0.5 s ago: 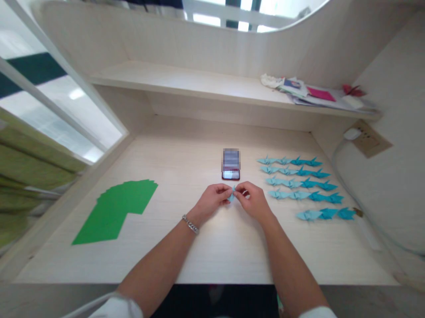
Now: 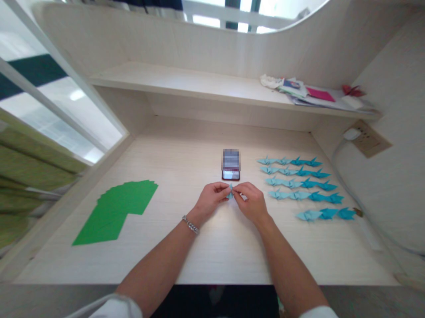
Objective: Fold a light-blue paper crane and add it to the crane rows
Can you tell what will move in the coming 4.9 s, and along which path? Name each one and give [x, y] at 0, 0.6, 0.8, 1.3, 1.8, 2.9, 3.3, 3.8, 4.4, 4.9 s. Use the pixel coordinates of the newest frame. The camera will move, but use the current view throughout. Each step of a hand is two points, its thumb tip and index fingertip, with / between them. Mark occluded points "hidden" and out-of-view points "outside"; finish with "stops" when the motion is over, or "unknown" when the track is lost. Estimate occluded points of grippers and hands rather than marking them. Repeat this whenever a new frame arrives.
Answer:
right hand: [236, 192]/[231, 193] [234, 190]/[232, 190] [235, 191]/[233, 191] [234, 190]/[231, 190] [235, 191]/[233, 192] [234, 189]/[233, 190] [234, 188]/[233, 191] [235, 186]/[234, 189] stops

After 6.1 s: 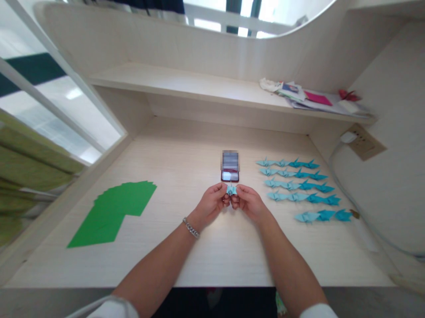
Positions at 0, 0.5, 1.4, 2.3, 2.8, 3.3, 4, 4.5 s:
light-blue paper crane: [231, 190] [232, 188] [233, 189] [234, 187] [234, 186] [234, 186] [234, 184] [257, 189]
left hand: [228, 187]/[229, 193] [228, 187]/[227, 193] [227, 188]/[225, 193] [226, 185]/[226, 192] [219, 179]/[222, 188] [224, 186]/[222, 190] [227, 187]/[225, 191] [229, 192]/[227, 196]
right hand: [237, 190]/[235, 195] [237, 189]/[234, 194] [240, 187]/[239, 191] [242, 184]/[243, 189] [242, 184]/[243, 188] [247, 180]/[243, 188] [237, 191]/[239, 189] [262, 194]/[261, 193]

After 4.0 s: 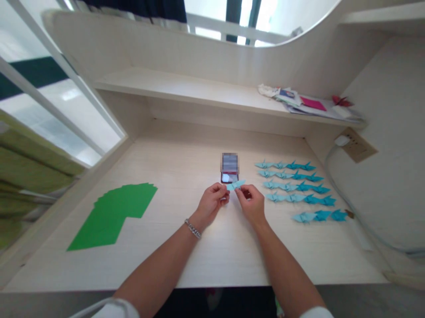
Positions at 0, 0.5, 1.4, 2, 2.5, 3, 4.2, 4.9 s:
light-blue paper crane: [234, 185] [256, 190] [282, 215] stops
green paper sheet: hidden hidden hidden hidden hidden hidden [132, 201] [177, 205]
left hand: [227, 189]/[225, 193] [229, 193]/[227, 197] [236, 215]/[234, 215] [237, 215]/[235, 215] [236, 215]/[234, 215] [233, 217]/[233, 215] [134, 209]/[137, 206] [163, 219]/[166, 212]
right hand: [237, 192]/[239, 191] [261, 195]/[260, 194] [287, 222]/[284, 221] [287, 223]/[284, 221] [284, 225]/[286, 222] [266, 235]/[262, 236] [236, 230]/[235, 229] [198, 223]/[202, 211]

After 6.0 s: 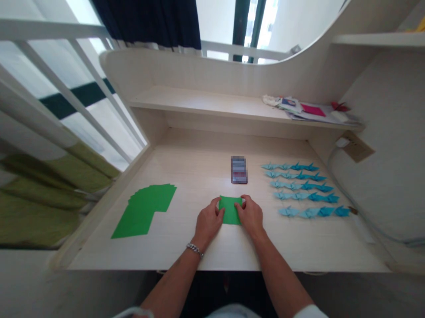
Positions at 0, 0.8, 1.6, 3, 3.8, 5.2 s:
green paper sheet: [230, 210] [233, 203] [225, 208] [228, 198] [229, 191] [229, 193]
smartphone: [239, 170] [210, 163] stops
left hand: [222, 210]/[222, 200] [215, 213]/[219, 213] [218, 209]/[218, 209] [221, 206]/[220, 204] [225, 192]/[221, 184] [225, 194]/[224, 185]
right hand: [239, 205]/[241, 198] [204, 173]/[216, 165] [229, 220]/[227, 211] [238, 202]/[238, 201] [239, 191]/[238, 184] [238, 190]/[235, 187]

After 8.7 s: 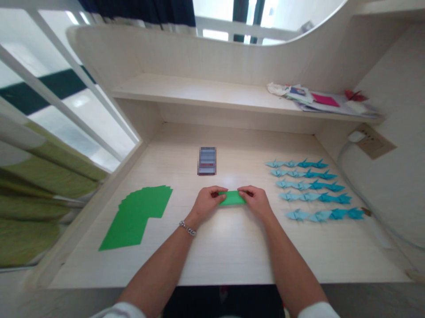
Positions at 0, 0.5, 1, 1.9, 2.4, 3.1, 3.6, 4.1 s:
green paper sheet: [232, 198] [231, 203] [229, 204] [228, 208] [229, 207] [230, 204] [227, 200] [231, 196]
left hand: [226, 197]/[228, 191] [229, 198]/[231, 198] [229, 197]/[230, 198] [229, 194]/[230, 196] [229, 194]/[230, 196] [227, 191]/[227, 193] [223, 188]/[223, 190] [230, 195]/[228, 201]
right hand: [241, 194]/[237, 190] [238, 194]/[236, 188] [237, 193]/[236, 191] [234, 195]/[236, 191] [236, 193]/[240, 188] [235, 191]/[234, 195] [229, 196]/[230, 200] [233, 193]/[232, 197]

